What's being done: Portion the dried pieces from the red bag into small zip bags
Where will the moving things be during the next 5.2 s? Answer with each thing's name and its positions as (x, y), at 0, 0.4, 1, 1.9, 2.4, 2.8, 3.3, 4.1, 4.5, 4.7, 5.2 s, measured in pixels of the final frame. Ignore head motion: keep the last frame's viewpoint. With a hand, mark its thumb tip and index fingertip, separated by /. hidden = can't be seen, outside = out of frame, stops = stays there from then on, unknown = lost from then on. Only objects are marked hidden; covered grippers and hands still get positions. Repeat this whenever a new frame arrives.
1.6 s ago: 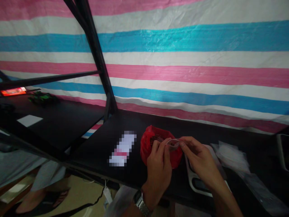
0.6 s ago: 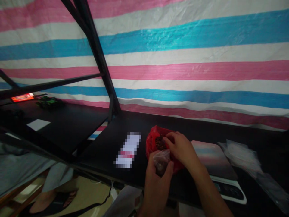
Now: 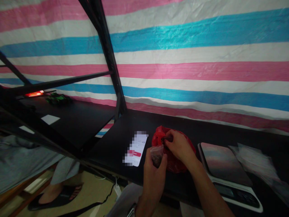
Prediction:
small clear zip bag: (157, 157) (156, 154) (168, 152) (179, 154) (175, 156) (172, 156) (165, 156) (191, 159) (193, 157) (187, 155) (157, 149)
small clear plastic scoop cup: (168, 139) (166, 141) (183, 138) (203, 143) (185, 148) (182, 143) (172, 141) (174, 139) (174, 139) (174, 139) (166, 140)
left hand: (165, 153)/(161, 148) (164, 150)/(160, 146) (181, 149)/(176, 142) (198, 150)/(186, 148) (195, 153)/(184, 145) (187, 152)/(177, 146) (174, 149)/(169, 146) (189, 150)/(193, 149) (194, 146)/(195, 150) (192, 147)/(189, 151) (158, 143)/(154, 147)
right hand: (167, 140)/(165, 138) (167, 143)/(164, 140) (186, 134)/(184, 132) (207, 140)/(201, 136) (186, 156)/(178, 143) (184, 145)/(181, 136) (176, 138)/(174, 134) (201, 144)/(197, 141) (199, 147)/(195, 138) (194, 138)/(189, 135) (165, 138)/(166, 136)

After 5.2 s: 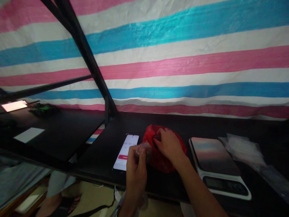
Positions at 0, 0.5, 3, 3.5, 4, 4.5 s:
small clear zip bag: (145, 151) (143, 150) (188, 167) (213, 152) stops
left hand: (143, 145)/(142, 150) (139, 142)/(141, 145) (183, 153)/(175, 144) (189, 153)/(194, 153) (177, 161)/(181, 161) (166, 162)/(171, 163)
right hand: (155, 138)/(157, 136) (155, 141)/(152, 140) (183, 150)/(181, 154) (221, 137)/(218, 139) (229, 135)/(223, 138) (218, 134)/(212, 136)

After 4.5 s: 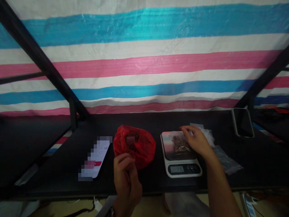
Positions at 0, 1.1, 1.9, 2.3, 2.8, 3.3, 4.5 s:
small clear zip bag: (180, 144) (164, 145) (135, 147) (135, 152) (136, 153) (134, 152) (152, 142)
left hand: (130, 162)/(135, 162) (142, 160)/(144, 153) (130, 146)/(135, 141) (130, 151)/(139, 147) (127, 153)/(139, 154) (129, 152)/(139, 150) (146, 149)/(147, 142)
right hand: (181, 128)/(178, 130) (164, 131)/(165, 138) (134, 136)/(131, 137) (131, 143)/(124, 145) (136, 142)/(127, 143) (133, 143)/(125, 144) (157, 134)/(159, 137)

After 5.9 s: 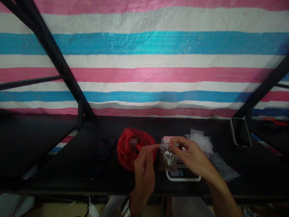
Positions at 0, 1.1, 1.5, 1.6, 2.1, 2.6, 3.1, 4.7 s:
small clear zip bag: (168, 158) (177, 149) (177, 149) (177, 149) (177, 149) (177, 149) (179, 148) (169, 131)
left hand: (150, 149)/(160, 148) (121, 161)/(115, 142) (125, 158)/(107, 139) (126, 160)/(113, 139) (127, 167)/(133, 162) (126, 170)/(134, 163) (149, 186)/(159, 185) (140, 186)/(149, 189)
right hand: (169, 144)/(169, 147) (147, 143)/(147, 137) (152, 130)/(150, 125) (154, 135)/(150, 130) (157, 155)/(147, 152) (183, 137)/(177, 135) (188, 137)/(186, 140) (198, 136)/(198, 139)

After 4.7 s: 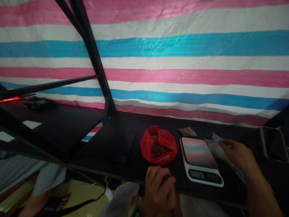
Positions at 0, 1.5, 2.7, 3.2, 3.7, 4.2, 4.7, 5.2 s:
small clear zip bag: (220, 145) (135, 165) (159, 166) (153, 163) (156, 158) (157, 155) (160, 154) (163, 140)
small clear plastic scoop cup: (154, 137) hidden (161, 147) (160, 148) (162, 144) (162, 149) (166, 148) (169, 134)
left hand: (165, 178)/(175, 182) (137, 162)/(135, 152) (158, 170)/(158, 155) (157, 164)/(157, 156) (156, 160)/(153, 147) (159, 155)/(156, 146) (165, 155)/(158, 141) (166, 142)/(162, 129)
right hand: (220, 141)/(219, 144) (132, 137)/(131, 139) (168, 148)/(161, 145) (163, 150)/(160, 147) (165, 142)/(161, 142) (163, 151)/(159, 148) (167, 151)/(164, 148) (170, 137)/(166, 132)

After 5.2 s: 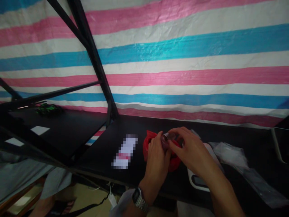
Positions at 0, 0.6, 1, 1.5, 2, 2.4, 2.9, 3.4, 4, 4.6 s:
small clear zip bag: (164, 143) (160, 144) (143, 145) (153, 149) (159, 158) (153, 159) (152, 153) (165, 150) (157, 149) (151, 150)
small clear plastic scoop cup: (169, 137) (163, 138) (164, 150) (173, 146) (169, 147) (163, 146) (162, 145) (167, 142) (169, 135) (160, 144)
left hand: (167, 146)/(163, 132) (165, 147)/(159, 133) (149, 136)/(146, 135) (156, 144)/(152, 139) (157, 161)/(157, 151) (156, 161)/(157, 155) (156, 155)/(152, 144) (169, 150)/(166, 142) (162, 147)/(154, 138) (154, 148)/(148, 145)
right hand: (171, 140)/(166, 135) (167, 143)/(159, 135) (164, 151)/(162, 148) (175, 148)/(172, 142) (173, 151)/(168, 145) (163, 148)/(160, 145) (163, 145)/(161, 143) (172, 147)/(166, 141) (171, 139)/(169, 134) (158, 145)/(160, 145)

